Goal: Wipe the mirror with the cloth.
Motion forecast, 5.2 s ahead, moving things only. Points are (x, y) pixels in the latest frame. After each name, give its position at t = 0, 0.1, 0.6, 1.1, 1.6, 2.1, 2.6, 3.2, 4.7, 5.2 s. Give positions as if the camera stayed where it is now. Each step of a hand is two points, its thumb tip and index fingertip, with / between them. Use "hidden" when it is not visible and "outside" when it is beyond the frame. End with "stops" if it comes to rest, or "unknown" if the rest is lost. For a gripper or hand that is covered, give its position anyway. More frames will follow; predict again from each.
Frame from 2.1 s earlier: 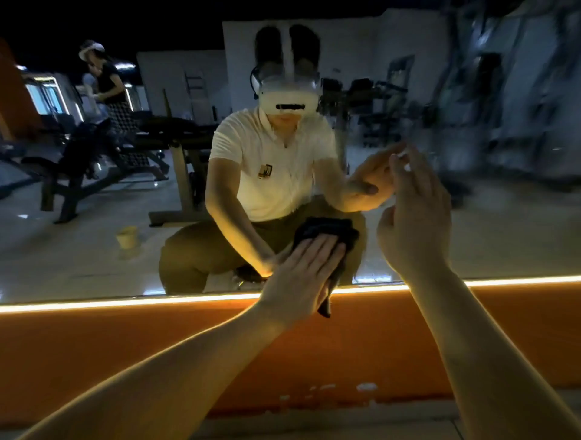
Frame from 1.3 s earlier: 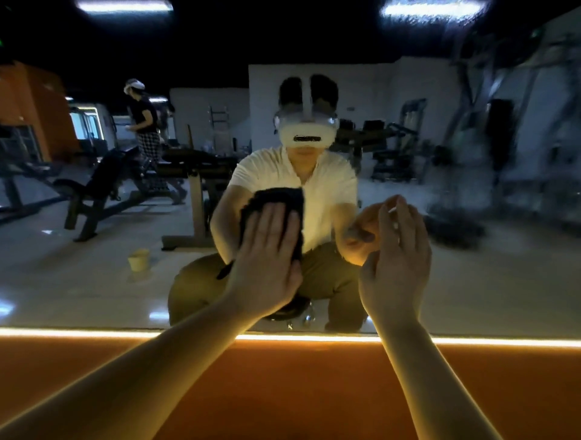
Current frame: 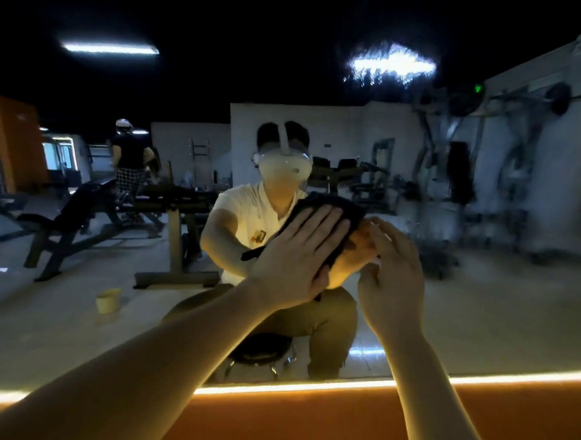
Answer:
black cleaning cloth: (320, 231) (275, 213) (262, 142) (228, 137) (173, 103) (300, 108) (246, 45) (259, 69) (328, 49) (469, 117)
left hand: (328, 257)/(338, 215) (287, 239)/(291, 193) (291, 166)/(273, 115) (253, 168)/(238, 116) (213, 127)/(180, 77) (313, 144)/(313, 86) (284, 65)/(246, 13) (284, 98)/(268, 39) (362, 67)/(329, 15) (484, 149)/(484, 97)
right hand: (375, 259)/(369, 224) (357, 248)/(356, 209) (357, 185)/(376, 143) (326, 148)/(342, 110) (315, 167)/(330, 110) (361, 122)/(376, 82) (368, 127)/(370, 86) (346, 132)/(350, 88) (489, 106)/(477, 81) (494, 144)/(504, 109)

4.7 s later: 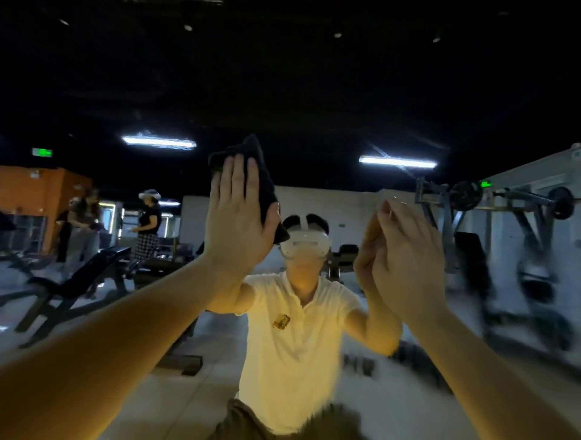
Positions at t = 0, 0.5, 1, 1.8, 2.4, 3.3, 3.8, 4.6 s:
black cleaning cloth: (245, 186) (379, 245) (158, 239) (393, 308) (186, 348) (281, 402) (283, 434) outside
left hand: (274, 200)/(248, 162) (397, 277)/(393, 228) (187, 245)/(154, 218) (420, 336)/(408, 286) (216, 353)/(180, 322) (311, 417)/(291, 368) (321, 439)/(272, 411) outside
right hand: (385, 242)/(384, 215) (406, 273)/(415, 240) (347, 280)/(376, 242) (434, 315)/(428, 280) (420, 401)/(426, 351) outside/(410, 398) outside/(440, 415) outside/(382, 431)

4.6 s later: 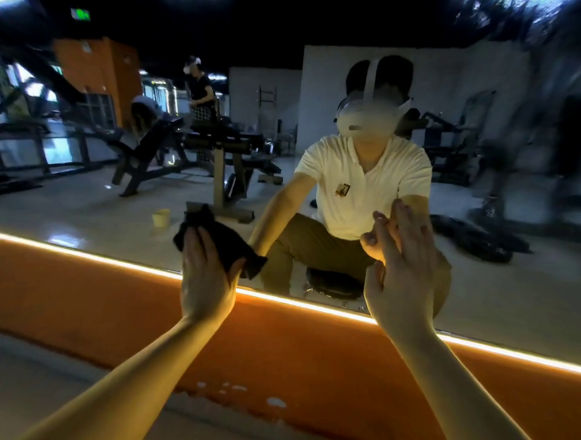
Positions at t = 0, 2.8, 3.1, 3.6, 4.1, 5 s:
black cleaning cloth: (216, 243) (487, 302) (460, 276) (473, 225) (428, 158) (421, 116)
left hand: (242, 257)/(202, 227) (488, 324)/(514, 304) (462, 295)/(481, 265) (484, 252)/(502, 200) (453, 174)/(448, 114) (437, 141)/(435, 78)
right hand: (381, 256)/(384, 216) outside outside outside outside outside

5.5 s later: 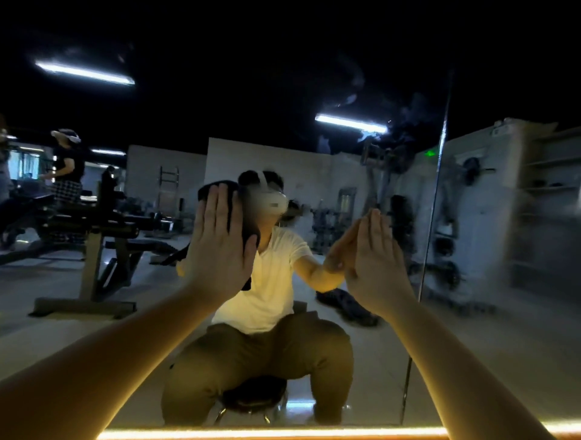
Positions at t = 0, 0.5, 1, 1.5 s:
black cleaning cloth: (225, 222) (358, 232) (272, 154) (413, 195)
left hand: (251, 231)/(232, 193) (378, 251)/(374, 213) (294, 160)/(270, 126) (420, 218)/(428, 183)
right hand: (342, 261)/(369, 213) (395, 239)/(378, 217) (378, 213)/(381, 179) (473, 211)/(471, 183)

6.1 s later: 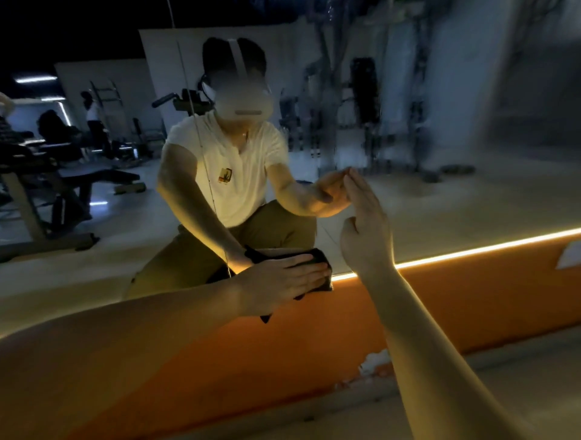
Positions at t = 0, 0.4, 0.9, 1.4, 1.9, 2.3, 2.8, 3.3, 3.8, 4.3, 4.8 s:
black cleaning cloth: hidden hidden hidden (298, 203) (211, 22) (247, 118) (257, 94) outside outside outside outside

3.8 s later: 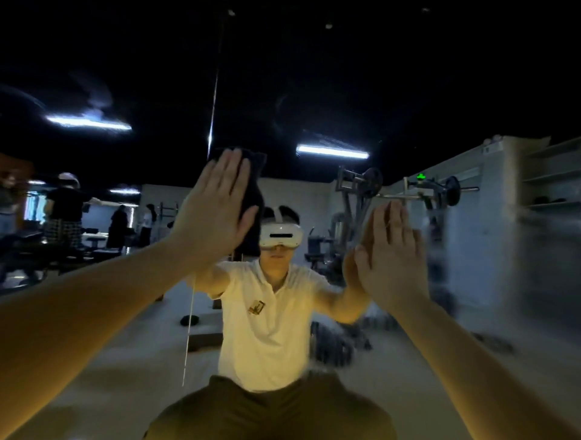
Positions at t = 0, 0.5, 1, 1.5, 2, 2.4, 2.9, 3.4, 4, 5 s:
black cleaning cloth: (236, 192) (323, 183) (447, 215) (276, 212) (315, 240) (399, 269) (264, 288) (414, 327) (259, 379) outside
left hand: (253, 198)/(239, 155) (345, 196)/(327, 153) (465, 233)/(460, 191) (296, 226)/(283, 179) (338, 254)/(321, 211) (416, 285)/(412, 242) (276, 284)/(243, 253) (429, 337)/(426, 297) (268, 373)/(228, 348) outside
right hand: (362, 241)/(385, 203) (437, 235)/(434, 206) (491, 239)/(470, 206) (425, 246)/(434, 214) (429, 246)/(438, 210) (446, 258)/(436, 215) (436, 259)/(433, 223) (452, 310)/(444, 274) (437, 364)/(429, 327) outside/(453, 390)

